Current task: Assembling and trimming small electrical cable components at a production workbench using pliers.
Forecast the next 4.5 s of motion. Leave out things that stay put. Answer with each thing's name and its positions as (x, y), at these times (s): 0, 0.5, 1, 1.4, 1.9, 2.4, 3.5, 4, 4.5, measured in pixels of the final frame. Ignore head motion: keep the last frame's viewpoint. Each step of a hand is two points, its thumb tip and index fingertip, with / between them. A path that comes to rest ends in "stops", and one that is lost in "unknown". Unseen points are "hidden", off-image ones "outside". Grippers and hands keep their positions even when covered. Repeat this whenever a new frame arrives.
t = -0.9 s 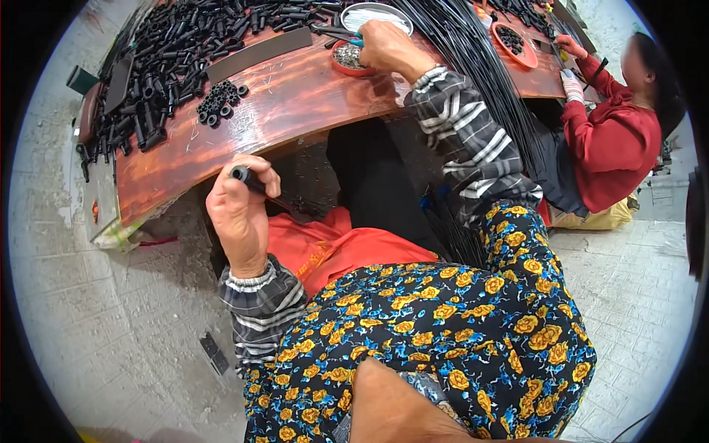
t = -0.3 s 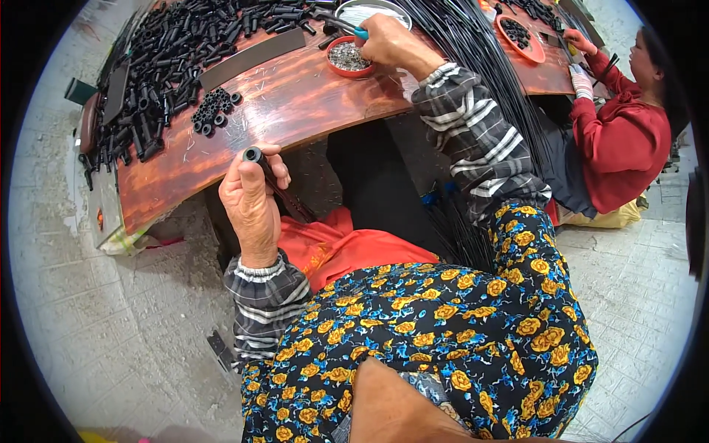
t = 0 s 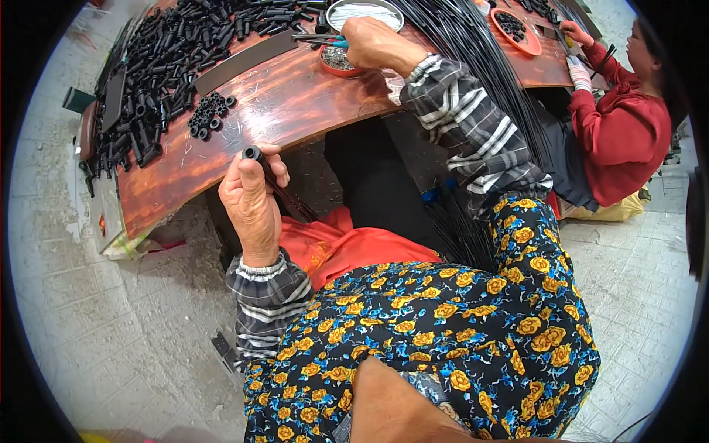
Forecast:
teal-handled end-cutting pliers: (330, 41) (358, 27) (322, 94) (318, 88) (349, 78) (355, 81) (361, 86) (357, 82) (351, 81)
black cylindrical cable connector: (259, 162) (255, 161) (256, 165) (272, 155) (292, 146) (290, 146) (297, 149) stops
small metal pin: hidden hidden (276, 149) (302, 146) (300, 138) (298, 130) (304, 132) stops
left hand: (239, 165)/(274, 151) (239, 164)/(272, 151) (280, 159)/(278, 149) (299, 151)/(292, 133) (250, 135)/(293, 109) (250, 132)/(296, 107) (256, 136)/(305, 112) stops
right hand: (353, 51)/(350, 43) (340, 59)/(337, 48) (285, 147)/(282, 127) (301, 146)/(298, 131) (303, 123)/(302, 104) (308, 128)/(307, 114) (313, 132)/(310, 122) stops

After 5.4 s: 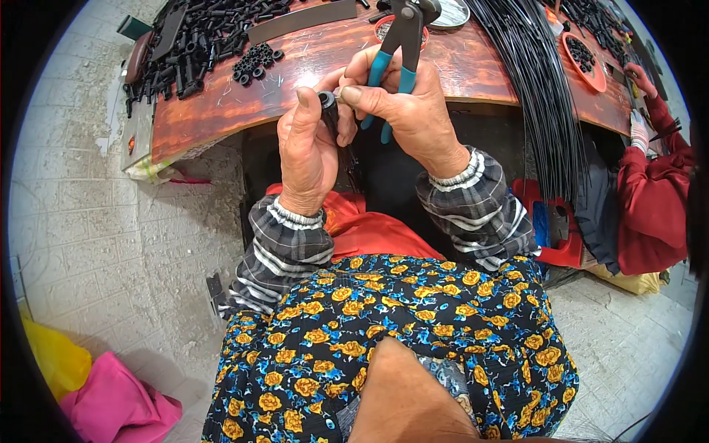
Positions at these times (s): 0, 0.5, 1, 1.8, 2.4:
teal-handled end-cutting pliers: (400, 52) (409, 57) (412, 71) (372, 133) (390, 80)
right hand: (346, 93)/(346, 79) (348, 93)/(352, 81) (348, 98)/(353, 88) (348, 113)/(348, 96) (347, 111)/(347, 95)

